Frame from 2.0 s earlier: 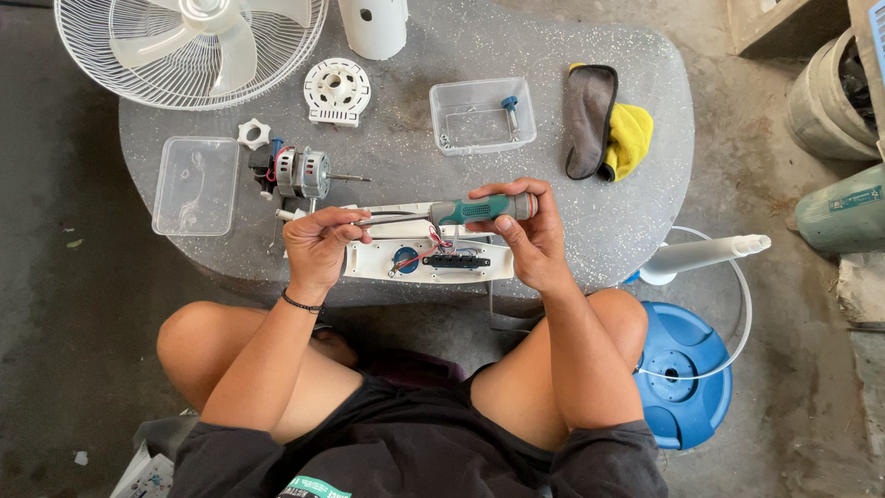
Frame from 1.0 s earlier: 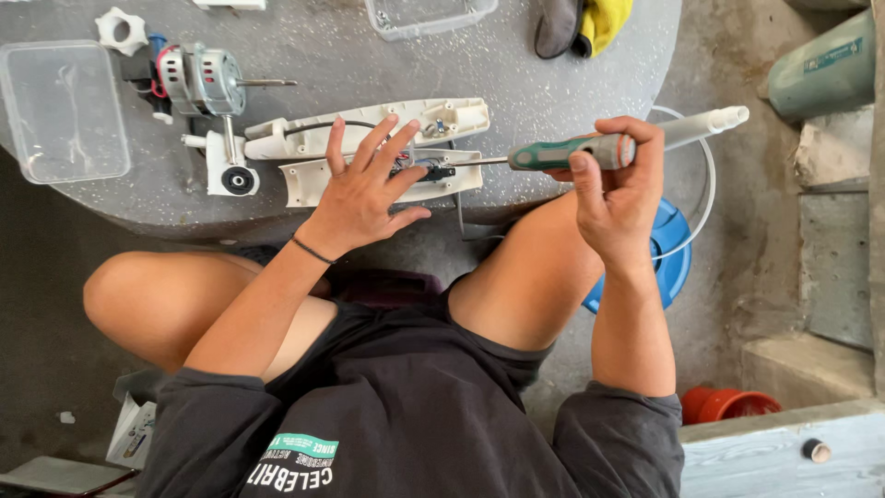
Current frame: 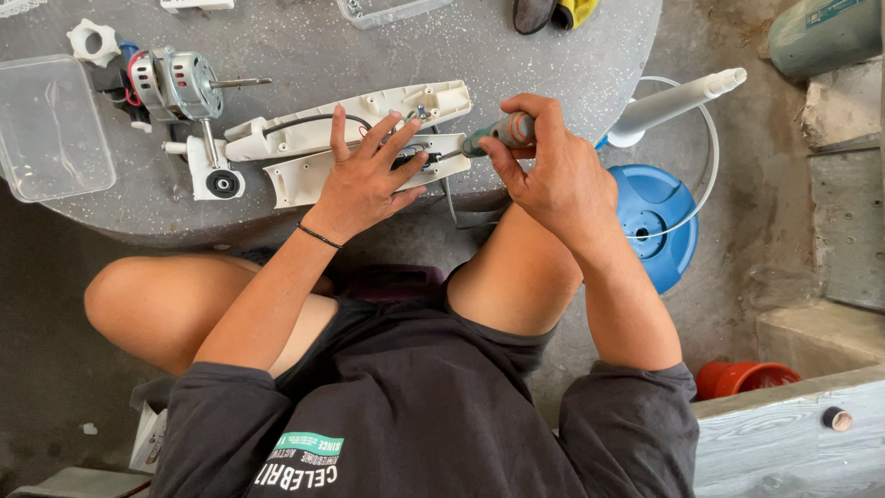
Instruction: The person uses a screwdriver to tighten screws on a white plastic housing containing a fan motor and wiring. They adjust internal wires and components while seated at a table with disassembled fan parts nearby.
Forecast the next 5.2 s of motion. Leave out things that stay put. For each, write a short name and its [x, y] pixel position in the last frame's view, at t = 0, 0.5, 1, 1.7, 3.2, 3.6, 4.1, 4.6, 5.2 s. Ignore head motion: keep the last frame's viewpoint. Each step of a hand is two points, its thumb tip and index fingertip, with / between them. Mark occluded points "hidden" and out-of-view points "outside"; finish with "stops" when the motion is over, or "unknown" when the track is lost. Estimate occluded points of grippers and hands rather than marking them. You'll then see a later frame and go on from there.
green and grey screwdriver: [491, 140] [470, 137] [445, 135] [443, 134] [433, 135] [441, 124] [450, 119] [443, 123] [445, 130]
right hand: [486, 147]/[516, 105] [458, 144]/[481, 100] [428, 124]/[429, 89] [426, 123]/[425, 97] [425, 146]/[419, 115] [424, 135]/[442, 93] [428, 121]/[459, 99] [419, 139]/[451, 102] [426, 136]/[427, 104]

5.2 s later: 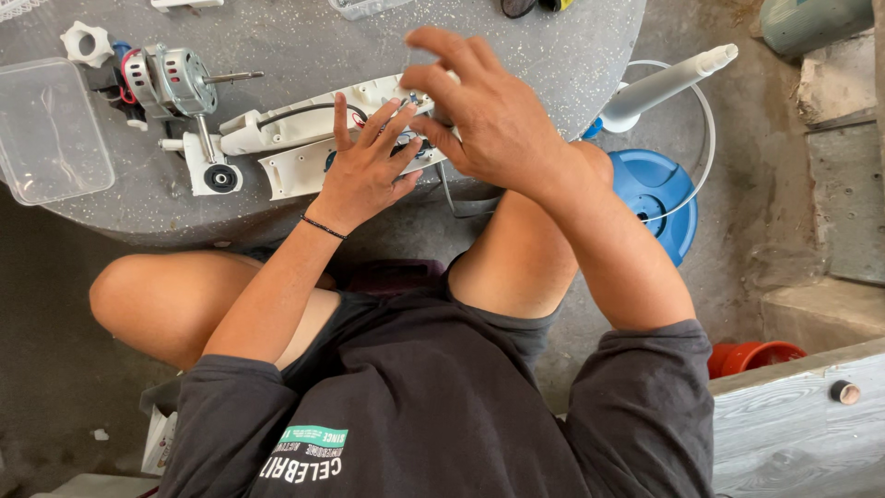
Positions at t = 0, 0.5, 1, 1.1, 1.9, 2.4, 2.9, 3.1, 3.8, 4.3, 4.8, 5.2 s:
green and grey screwdriver: [440, 118] [433, 123] [425, 114] [421, 112] [425, 112] [419, 113] [419, 113] [418, 111] [421, 114] [421, 111] [433, 96] [429, 112]
left hand: [416, 171]/[419, 140] [377, 200]/[335, 126] [362, 189]/[335, 136] [361, 185]/[334, 128] [365, 188]/[339, 166] [347, 203]/[307, 141] [356, 194]/[333, 152] [345, 195]/[310, 147] [349, 198]/[314, 140] [358, 188]/[329, 145] [352, 182]/[327, 143] [351, 183]/[326, 144]
right hand: [421, 125]/[421, 91] [442, 131]/[412, 106] [435, 121]/[406, 94] [430, 117]/[400, 93] [436, 118]/[408, 93] [432, 117]/[403, 92] [430, 116]/[401, 91] [431, 115]/[402, 86] [436, 118]/[404, 91] [438, 115]/[403, 89] [421, 112]/[436, 63] [435, 118]/[430, 91]

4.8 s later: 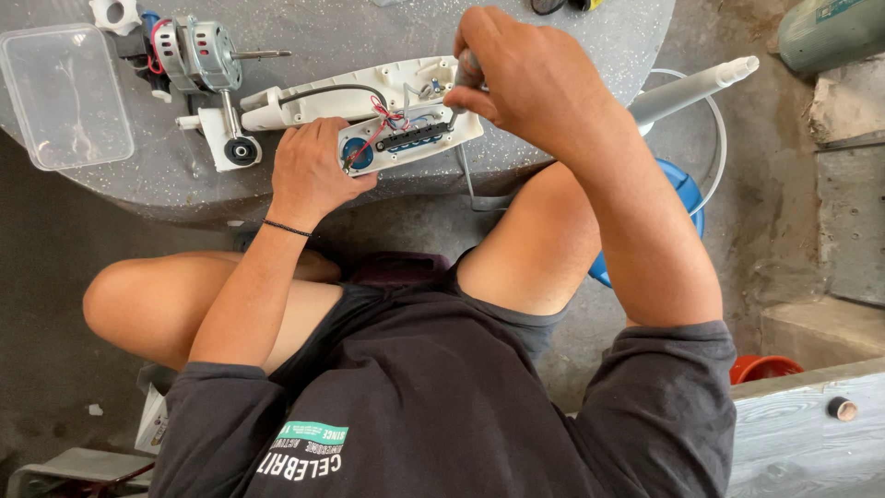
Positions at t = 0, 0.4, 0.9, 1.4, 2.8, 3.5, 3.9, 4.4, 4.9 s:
green and grey screwdriver: [465, 83] [459, 99] [460, 102] [458, 109] [558, 75] [539, 49] stops
white fan control panel cover with blue button strip: [382, 144] [380, 143] [379, 146] [379, 145] [376, 149] [376, 162] [371, 165] [364, 150] [364, 151]
left hand: [368, 169]/[345, 128] [367, 170]/[344, 129] [364, 171]/[343, 129] [362, 171]/[343, 129] [350, 159]/[359, 192] [346, 158]/[343, 208] [349, 164]/[340, 194] [365, 160]/[330, 138] [375, 161]/[335, 142]
right hand: [447, 100]/[467, 50] [461, 108]/[458, 78] [471, 87]/[451, 57] [450, 99]/[468, 76] [591, 39]/[605, 39] [428, 139]/[429, 95] [447, 114]/[436, 102] stops

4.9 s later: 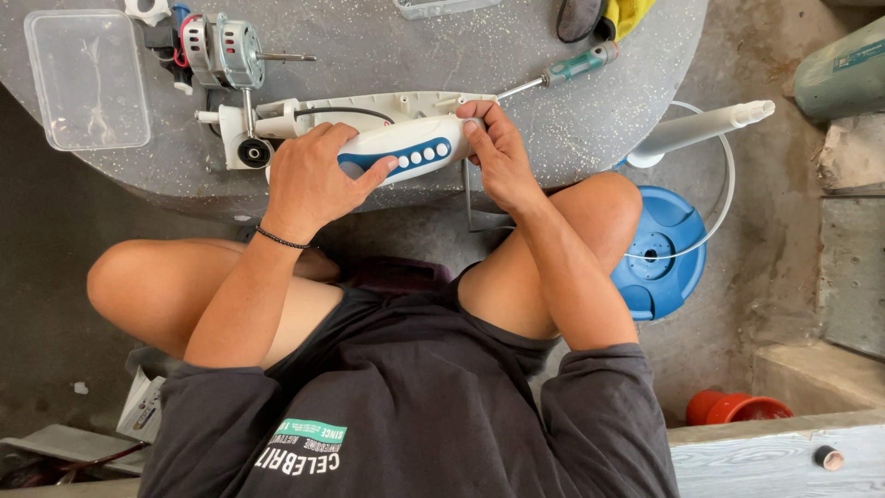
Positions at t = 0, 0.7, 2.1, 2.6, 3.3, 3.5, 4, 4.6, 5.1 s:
green and grey screwdriver: [561, 72] [561, 72] [561, 72] [561, 72] [561, 72] [561, 72] [561, 72] [573, 96] [472, 159]
white fan control panel cover with blue button strip: [380, 155] [390, 153] [391, 150] [391, 152] [390, 152] [386, 154] [391, 170] stops
left hand: [391, 166]/[352, 144] [369, 187]/[365, 131] [373, 173]/[409, 152] [377, 173]/[405, 143] [371, 181]/[392, 134] [363, 177]/[382, 131] [367, 194]/[368, 193] [391, 210]/[374, 161] [398, 205]/[380, 172]
right hand: [468, 123]/[460, 114] [453, 145]/[470, 110] [462, 142]/[478, 111] [448, 151]/[479, 117] [477, 145]/[489, 104] [463, 169]/[475, 128] [533, 132]/[533, 105] [567, 110]/[583, 88] [481, 170]/[491, 132]

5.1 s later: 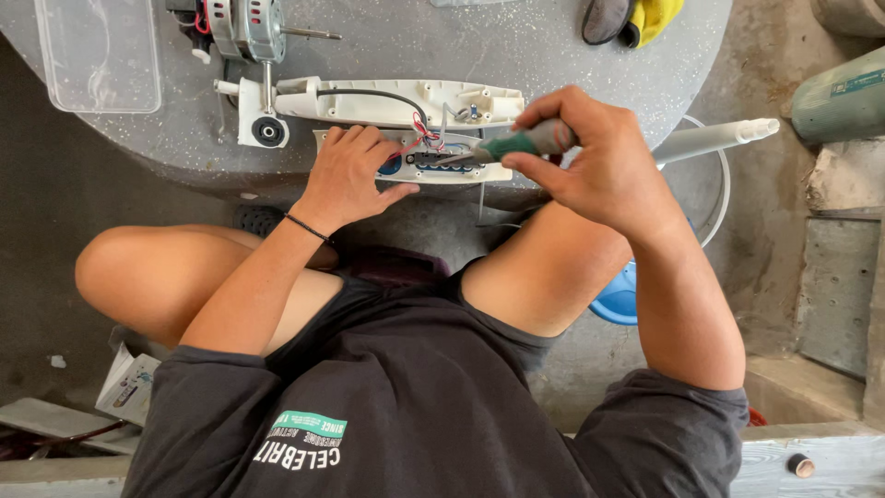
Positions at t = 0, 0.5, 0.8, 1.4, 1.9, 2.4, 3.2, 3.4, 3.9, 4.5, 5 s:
green and grey screwdriver: [507, 145] [432, 120] [432, 116] [541, 127] [539, 126] [539, 132] [534, 133] [532, 131] [531, 122] [542, 129] [539, 127]
left hand: [410, 191]/[394, 155] [408, 179]/[402, 156] [409, 179]/[407, 154] [441, 185]/[434, 127] stops
right hand: [510, 158]/[524, 118] [408, 138]/[432, 96] [409, 134]/[432, 96] [521, 122]/[563, 94] [513, 126]/[553, 97] [513, 132]/[552, 103] [511, 145]/[535, 108] [513, 141]/[536, 108] [497, 107]/[562, 111] [516, 106]/[561, 115] [510, 107]/[555, 113]

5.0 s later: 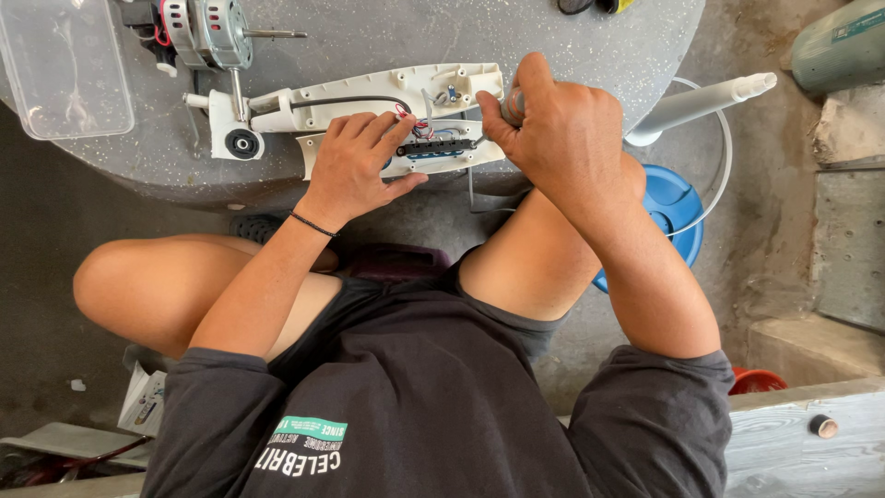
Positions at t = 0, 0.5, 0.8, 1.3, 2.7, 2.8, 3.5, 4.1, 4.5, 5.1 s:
green and grey screwdriver: [507, 113] [511, 110] [505, 114] [511, 111] [500, 111] [495, 114] [545, 107] [527, 159] [524, 150] [542, 108]
left hand: [420, 180]/[410, 119] [421, 179]/[412, 119] [421, 179]/[412, 119] [421, 177]/[413, 119] [421, 179]/[412, 119] [421, 179]/[412, 119] [413, 192]/[398, 107] [381, 184]/[372, 160] [382, 186]/[374, 160] [402, 194]/[385, 167]
right hand: [481, 96]/[526, 97] [487, 90]/[532, 96] [475, 101]/[521, 96] [483, 101]/[524, 92] [477, 122]/[513, 74] [472, 118]/[494, 82] [524, 120]/[529, 92] [474, 152]/[482, 141] [473, 152]/[478, 146] [517, 109]/[537, 87]

